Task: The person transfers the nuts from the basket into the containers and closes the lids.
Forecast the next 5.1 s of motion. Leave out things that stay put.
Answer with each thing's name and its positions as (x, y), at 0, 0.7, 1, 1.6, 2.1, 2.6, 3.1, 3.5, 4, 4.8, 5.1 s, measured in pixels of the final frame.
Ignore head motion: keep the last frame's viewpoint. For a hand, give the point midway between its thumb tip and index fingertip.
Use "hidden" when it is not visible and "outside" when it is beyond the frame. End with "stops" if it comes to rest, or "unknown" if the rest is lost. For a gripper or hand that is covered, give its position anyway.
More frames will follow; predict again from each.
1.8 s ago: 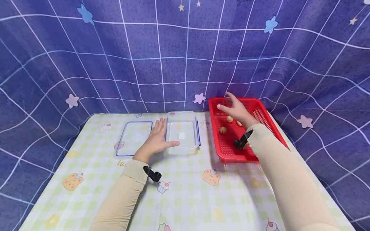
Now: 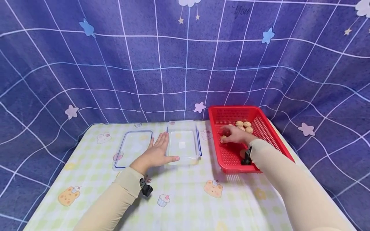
small brown walnut: (223, 139) (223, 139) (223, 136) (222, 129) (222, 124) (218, 118) (208, 113) (201, 113) (192, 112) (182, 118) (179, 121)
right hand: (217, 135) (218, 140) (217, 137) (216, 130) (216, 124) (212, 118) (203, 114) (195, 113) (185, 113) (176, 118) (173, 121)

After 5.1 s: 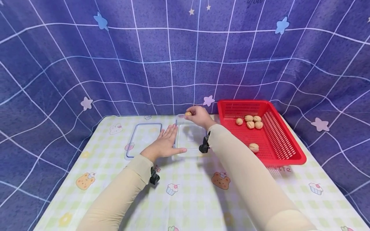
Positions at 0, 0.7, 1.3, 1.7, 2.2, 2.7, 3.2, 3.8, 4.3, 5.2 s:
small brown walnut: (188, 114) (185, 119) (183, 120) (184, 125) stops
right hand: (182, 114) (178, 120) (176, 120) (177, 115) (184, 106) (201, 98) (217, 99) (231, 107) (234, 113) (234, 119)

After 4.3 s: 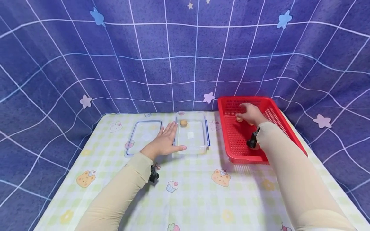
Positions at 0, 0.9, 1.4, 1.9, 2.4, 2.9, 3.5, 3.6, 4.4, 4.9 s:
small tan walnut: (239, 119) (239, 118) (239, 117) (239, 113) (238, 108) (236, 103) (229, 100) (228, 99) (217, 99) (210, 100)
right hand: (234, 110) (235, 116) (235, 116) (235, 112) (234, 107) (231, 103) (224, 99) (223, 98) (212, 98) (205, 100)

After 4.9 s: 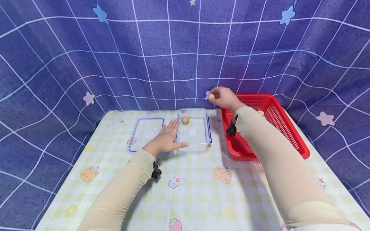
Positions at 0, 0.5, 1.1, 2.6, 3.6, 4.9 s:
small tan walnut: (212, 97) (205, 100) (198, 103) (192, 114) (195, 119) (195, 119)
right hand: (207, 97) (201, 100) (194, 103) (187, 114) (188, 111) (229, 104)

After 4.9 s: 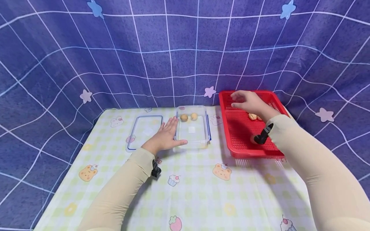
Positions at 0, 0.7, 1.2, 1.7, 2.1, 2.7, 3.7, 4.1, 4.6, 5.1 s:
large pale walnut: (254, 139) (254, 139) (254, 139) (254, 139) (254, 139) (255, 139) (256, 138) (256, 138) (256, 135) (257, 128)
right hand: (228, 101) (241, 109) (246, 112) (249, 123) (248, 129) (247, 133) (249, 136) (252, 139) (251, 136) (252, 130)

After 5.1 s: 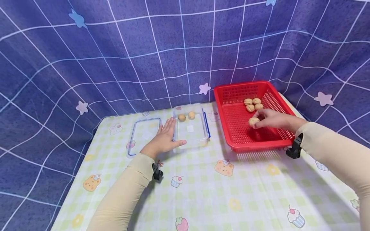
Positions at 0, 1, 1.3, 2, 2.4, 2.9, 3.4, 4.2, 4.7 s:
large pale walnut: (254, 122) (246, 109) (242, 105) (231, 100) (223, 97) (212, 95) (205, 93) (196, 94) (191, 96)
right hand: (249, 124) (242, 109) (237, 107) (227, 101) (218, 98) (209, 97) (200, 95) (191, 94) (187, 97)

